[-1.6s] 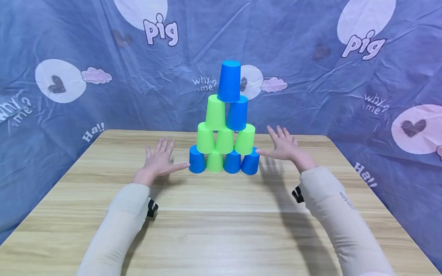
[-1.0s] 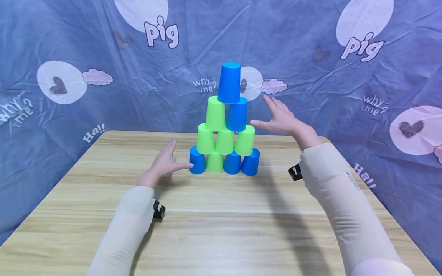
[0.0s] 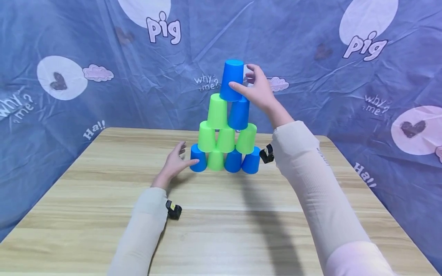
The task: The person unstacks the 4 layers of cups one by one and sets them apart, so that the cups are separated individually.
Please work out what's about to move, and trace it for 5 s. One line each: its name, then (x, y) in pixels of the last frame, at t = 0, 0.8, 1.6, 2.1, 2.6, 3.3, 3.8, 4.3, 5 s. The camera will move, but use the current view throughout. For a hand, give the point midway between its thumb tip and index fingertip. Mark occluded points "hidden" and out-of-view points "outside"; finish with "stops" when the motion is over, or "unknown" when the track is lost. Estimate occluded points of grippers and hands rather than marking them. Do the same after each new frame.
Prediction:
blue plastic cup: (232, 80) (232, 79) (232, 80) (237, 74) (262, 73) (294, 104) (294, 126) (293, 139) (295, 148)
right hand: (244, 70) (241, 69) (239, 72) (245, 65) (271, 66) (306, 100) (308, 123) (309, 136) (312, 145)

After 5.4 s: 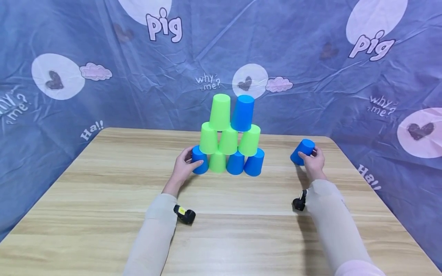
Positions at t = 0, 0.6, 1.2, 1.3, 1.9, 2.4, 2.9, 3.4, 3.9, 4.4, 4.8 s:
blue plastic cup: (242, 113) (242, 113) (242, 113) (242, 113) (242, 113) (242, 113) (242, 113) (242, 113) (242, 113) (245, 110) (253, 106)
right hand: (315, 148) (316, 148) (324, 130) (325, 125) (310, 105) (284, 100) (265, 101) (253, 104) (250, 106) (253, 103) (262, 99)

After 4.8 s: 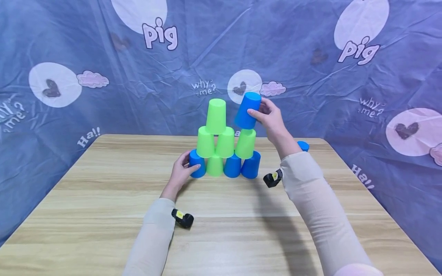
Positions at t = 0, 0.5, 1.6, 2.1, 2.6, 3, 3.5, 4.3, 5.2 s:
blue plastic cup: (248, 110) (269, 106) (320, 116) (337, 127) (337, 143) (333, 151) (329, 155) (325, 159) (325, 159)
right hand: (257, 103) (278, 98) (333, 109) (351, 121) (351, 137) (349, 145) (343, 151) (341, 154) (339, 155)

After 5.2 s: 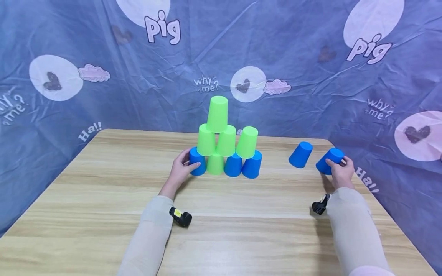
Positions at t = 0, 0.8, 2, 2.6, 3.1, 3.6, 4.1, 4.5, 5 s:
green plastic cup: (218, 114) (218, 114) (218, 114) (218, 114) (218, 114) (218, 114) (218, 115) (218, 115) (224, 106)
right hand: (344, 157) (348, 145) (317, 107) (278, 98) (256, 96) (232, 103) (223, 106) (223, 107) (231, 100)

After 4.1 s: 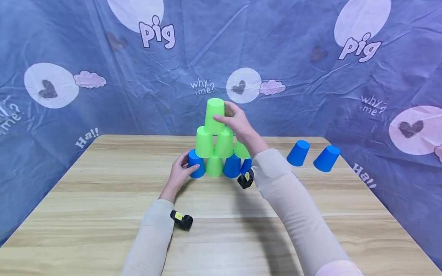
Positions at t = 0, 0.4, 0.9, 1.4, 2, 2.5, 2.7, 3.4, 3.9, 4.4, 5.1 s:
green plastic cup: (215, 117) (215, 117) (221, 108) (236, 101) (263, 101) (272, 113) (273, 118) (268, 133) (267, 141) (267, 144) (264, 148)
right hand: (220, 108) (220, 108) (228, 101) (244, 94) (273, 94) (282, 107) (283, 112) (279, 128) (277, 135) (277, 140) (275, 144)

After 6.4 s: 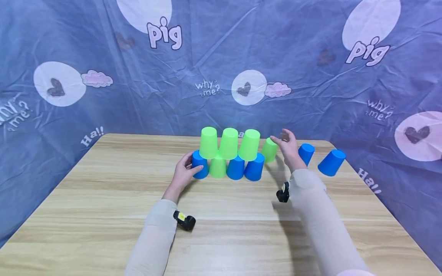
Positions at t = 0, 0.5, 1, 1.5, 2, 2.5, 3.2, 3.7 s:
green plastic cup: (249, 145) (249, 145) (249, 145) (249, 145) (248, 145) (250, 144) (268, 144) (288, 148)
right hand: (284, 132) (281, 124) (270, 126) (260, 137) (256, 139) (258, 137) (276, 137) (297, 143)

